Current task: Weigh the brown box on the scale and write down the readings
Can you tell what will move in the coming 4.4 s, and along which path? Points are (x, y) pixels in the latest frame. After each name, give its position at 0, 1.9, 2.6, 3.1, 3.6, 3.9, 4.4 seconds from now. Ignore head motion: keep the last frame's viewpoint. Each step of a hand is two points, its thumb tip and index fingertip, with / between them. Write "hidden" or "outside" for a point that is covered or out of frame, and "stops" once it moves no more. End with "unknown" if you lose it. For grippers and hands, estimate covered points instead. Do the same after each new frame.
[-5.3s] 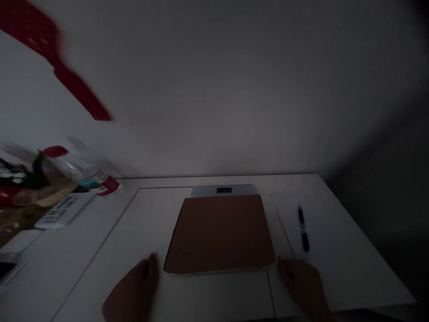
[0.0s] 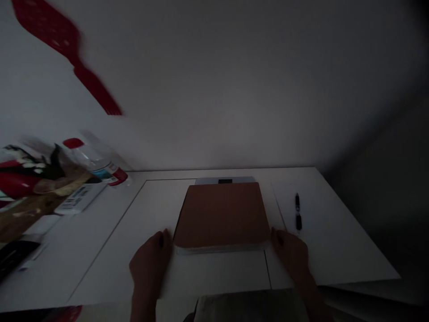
brown cardboard box: (223, 216) (105, 245) (147, 222) stops
black pen: (298, 211) (298, 211) (297, 212) (303, 178) (292, 178) (292, 178) (298, 178)
right hand: (273, 229)/(276, 247) (144, 275)/(159, 207) (300, 202)/(294, 199) (283, 169)/(280, 177) (275, 175)/(277, 181) (275, 177)/(281, 184) (282, 176)/(285, 182)

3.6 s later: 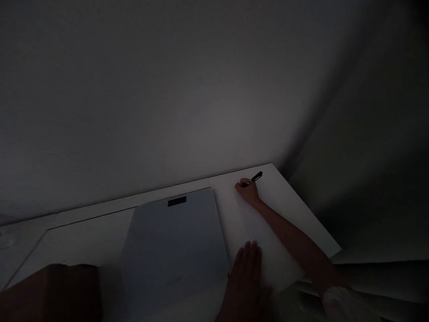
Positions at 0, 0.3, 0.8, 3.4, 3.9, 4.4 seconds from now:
brown cardboard box: (50, 295) (50, 295) (50, 295) outside outside (157, 250)
black pen: (251, 182) (250, 181) (255, 181) (240, 197) stops
right hand: (235, 181)/(238, 186) (235, 183)/(242, 189) (241, 181)/(244, 186) outside/(41, 296) unknown

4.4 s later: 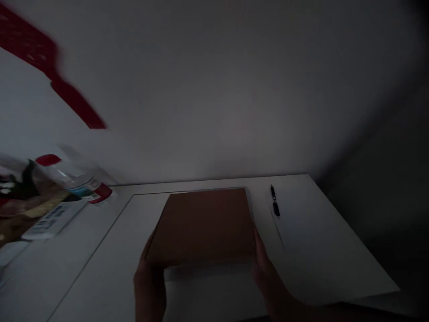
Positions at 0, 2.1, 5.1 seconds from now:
left hand: (163, 251)/(162, 233) (141, 256)/(138, 275) (141, 257)/(143, 271)
right hand: (251, 269)/(252, 222) (270, 207)/(277, 220) (269, 208)/(276, 221)

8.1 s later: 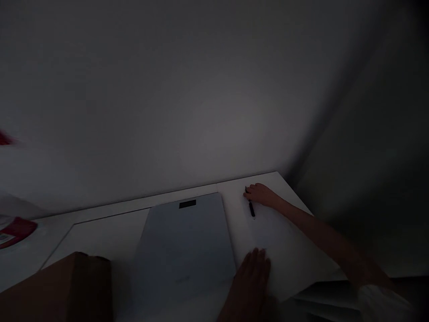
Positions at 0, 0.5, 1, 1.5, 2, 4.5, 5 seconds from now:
brown cardboard box: (60, 291) (60, 291) (60, 291) (60, 291) (60, 291) (124, 264) (178, 246)
black pen: (250, 202) (263, 189) (259, 188) (260, 189) (262, 189) (241, 206) (241, 206)
right hand: (253, 194)/(246, 197) (253, 184)/(249, 187) (243, 188)/(249, 195) (245, 187)/(247, 192) (247, 185)/(248, 190) outside/(198, 234) (211, 290)/(232, 239)

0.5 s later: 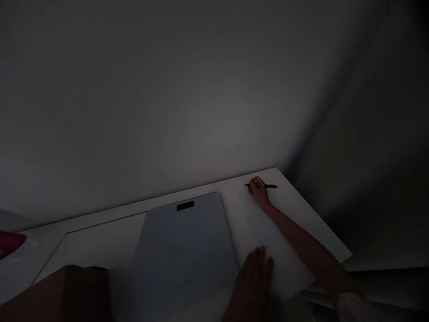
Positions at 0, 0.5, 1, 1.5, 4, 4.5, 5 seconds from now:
brown cardboard box: (60, 298) (60, 298) (60, 298) (60, 298) (116, 278) (176, 252) (165, 258)
black pen: (262, 186) (257, 185) (258, 186) (260, 186) (239, 206) stops
right hand: (252, 182)/(248, 185) (241, 186)/(248, 193) (243, 185)/(246, 190) (245, 183)/(247, 188) outside/(195, 241) (212, 296)/(231, 241) (248, 204)/(247, 207)

